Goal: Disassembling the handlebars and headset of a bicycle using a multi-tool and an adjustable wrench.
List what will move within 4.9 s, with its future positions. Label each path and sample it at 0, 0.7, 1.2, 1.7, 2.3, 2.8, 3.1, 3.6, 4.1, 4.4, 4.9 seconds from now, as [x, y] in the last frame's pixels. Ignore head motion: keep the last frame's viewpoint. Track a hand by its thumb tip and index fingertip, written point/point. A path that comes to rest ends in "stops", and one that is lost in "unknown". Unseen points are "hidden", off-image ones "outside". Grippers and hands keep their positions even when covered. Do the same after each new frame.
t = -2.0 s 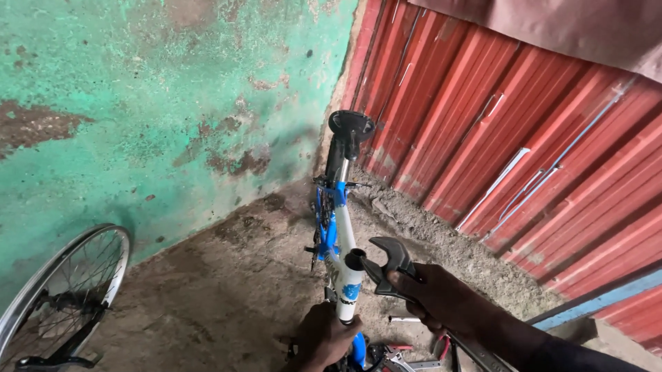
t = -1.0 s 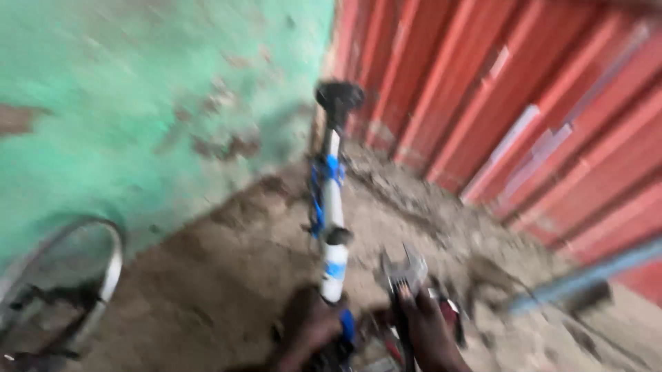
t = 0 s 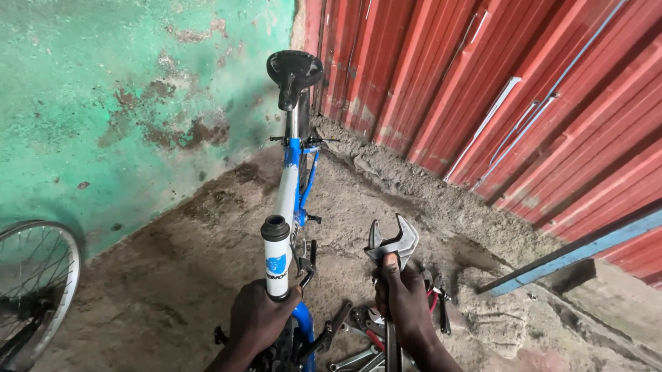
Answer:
large adjustable wrench: [391, 302] [389, 304] [385, 314] [371, 310] [360, 304] [358, 311] [342, 350] [346, 368] [369, 339] [372, 324] [357, 316]
blue and white bicycle: [287, 198] [288, 196] [290, 196] [285, 190] [298, 192] [295, 193] [293, 194] [294, 197] [297, 195] stops
left hand: [299, 288]/[282, 311] [301, 288]/[285, 309] [302, 287]/[287, 308] [303, 285]/[290, 298] [315, 280]/[299, 293] [314, 282]/[298, 291] [314, 285]/[295, 294] [313, 293]/[299, 305] [317, 287]/[300, 295] [323, 286]/[304, 292] [322, 283]/[305, 291]
right hand: [388, 257]/[380, 276] [389, 262]/[370, 279] [377, 267]/[362, 288] [356, 278]/[356, 299] [329, 268]/[341, 306] [332, 250]/[323, 306] [314, 289]/[313, 356] [317, 311]/[329, 364] [331, 334]/[343, 302] [335, 301]/[350, 309] [315, 277]/[333, 310]

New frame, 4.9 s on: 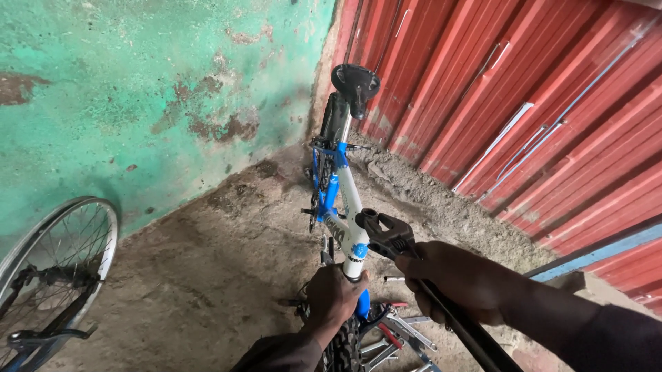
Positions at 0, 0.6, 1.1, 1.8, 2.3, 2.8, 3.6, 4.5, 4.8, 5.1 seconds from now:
large adjustable wrench: [434, 289] [424, 296] [440, 303] [433, 321] [437, 312] [436, 291] [450, 290] [461, 261] [443, 255] [457, 275]
blue and white bicycle: [350, 192] [345, 191] [343, 190] [349, 195] [351, 194] [351, 192] [354, 194] [367, 182] [356, 180] [353, 181]
left hand: [368, 271]/[350, 277] [363, 270]/[344, 274] [359, 270]/[340, 274] [366, 275]/[346, 278] [369, 276]/[350, 278] [370, 272]/[349, 275] [370, 273]/[351, 278] [375, 248]/[363, 258] [364, 247]/[353, 256] [364, 250]/[352, 256]
right hand: [396, 258]/[414, 284] [381, 262]/[398, 284] [408, 258]/[421, 316] [406, 287]/[426, 330] [409, 307]/[413, 265] [401, 266]/[398, 268] [403, 256]/[403, 237] [412, 229]/[422, 211] [395, 235]/[407, 207] [439, 289]/[444, 249]

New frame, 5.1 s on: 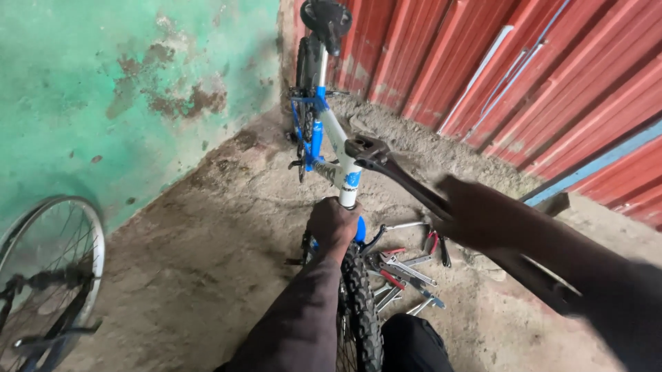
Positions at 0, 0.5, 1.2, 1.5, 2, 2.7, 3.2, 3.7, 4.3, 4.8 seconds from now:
large adjustable wrench: [450, 212] [434, 192] [428, 162] [383, 136] [449, 235] [494, 280] hidden hidden hidden hidden
blue and white bicycle: [335, 134] [334, 133] [333, 131] [334, 127] [331, 132] [333, 132] [327, 139] [342, 123] [335, 124] [327, 126]
black headset locknut: [361, 146] [355, 142] [358, 144] [355, 143] [355, 143] [355, 143] [355, 143] [364, 144] [353, 144] [343, 150]
left hand: [356, 203]/[346, 211] [361, 200]/[342, 207] [356, 204]/[343, 214] [358, 207]/[346, 214] [351, 207]/[336, 218] [348, 202]/[336, 215] [353, 209]/[337, 214] [356, 146]/[356, 136] [350, 146]/[347, 140] [343, 146]/[342, 144]
right hand: [434, 228]/[435, 188] [468, 230]/[460, 182] [456, 172]/[445, 160] [395, 144]/[385, 141] [449, 247]/[452, 263] [445, 240]/[441, 233] [353, 247]/[355, 218] [332, 229]/[339, 208] [325, 229]/[332, 205] [320, 233]/[330, 210]

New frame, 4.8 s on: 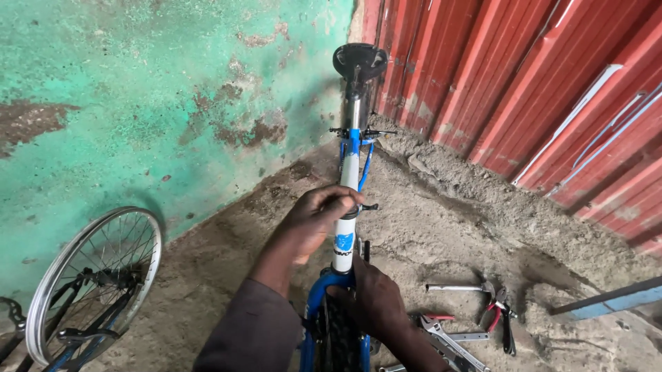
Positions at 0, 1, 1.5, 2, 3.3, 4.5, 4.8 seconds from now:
black headset locknut: [349, 208] [360, 206] [344, 202] [337, 194] [335, 195] [340, 191] [339, 201]
left hand: [356, 201]/[359, 197] [358, 195]/[359, 199] [365, 204]/[350, 189] [355, 202]/[342, 198] [348, 191]/[346, 187] [357, 189]/[354, 184] [341, 199]/[353, 187]
right hand: [332, 290]/[349, 264] [337, 291]/[357, 262] [333, 291]/[354, 272] [332, 289]/[350, 265] [335, 258]/[349, 251] [331, 272]/[350, 260] [323, 285]/[345, 256]

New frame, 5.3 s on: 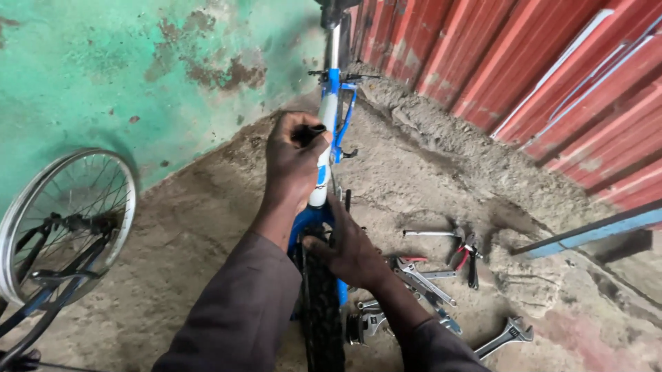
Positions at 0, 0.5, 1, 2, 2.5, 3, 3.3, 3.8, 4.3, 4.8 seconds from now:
black headset locknut: [309, 134] [312, 139] [322, 135] [307, 150] [315, 149] [318, 142] [323, 144] [341, 149] hidden hidden
left hand: [329, 133]/[319, 122] [328, 136]/[323, 127] [333, 133]/[339, 132] [326, 147]/[309, 129] [312, 147]/[326, 133] [314, 131]/[325, 120] [350, 147]/[329, 128] [349, 146]/[347, 147] [363, 159]/[348, 138] [364, 157]/[350, 137]
right hand: [299, 242]/[326, 187] [302, 241]/[321, 196] [315, 219]/[324, 204] [312, 240]/[321, 207] [306, 244]/[319, 214] [307, 244]/[325, 213] [350, 213]/[349, 188] [324, 151]/[354, 139] [333, 136]/[344, 134] [350, 130]/[347, 132]

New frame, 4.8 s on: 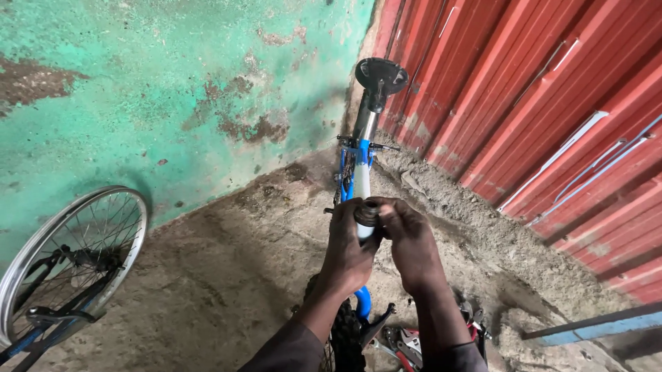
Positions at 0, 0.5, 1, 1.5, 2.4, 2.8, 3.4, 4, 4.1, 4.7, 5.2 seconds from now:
blue and white bicycle: [362, 182] [361, 181] [366, 185] [367, 189] [352, 201] [354, 197] [352, 199] [372, 196] [379, 197] [386, 201] [376, 195]
left hand: [384, 229]/[371, 209] [385, 227]/[374, 211] [385, 238]/[372, 210] [381, 247]/[374, 219] [345, 241]/[345, 230] [342, 243]/[350, 239] [360, 243]/[350, 224] [369, 218]/[369, 209] [376, 218]/[375, 210] [379, 222]/[373, 223] [366, 217]/[362, 218]
right hand: [375, 206]/[371, 205] [372, 203]/[364, 200] [401, 209]/[377, 210] [382, 231]/[380, 219] [319, 303]/[340, 259] [320, 307]/[339, 266] [326, 300]/[344, 252] outside/[421, 366] outside outside outside

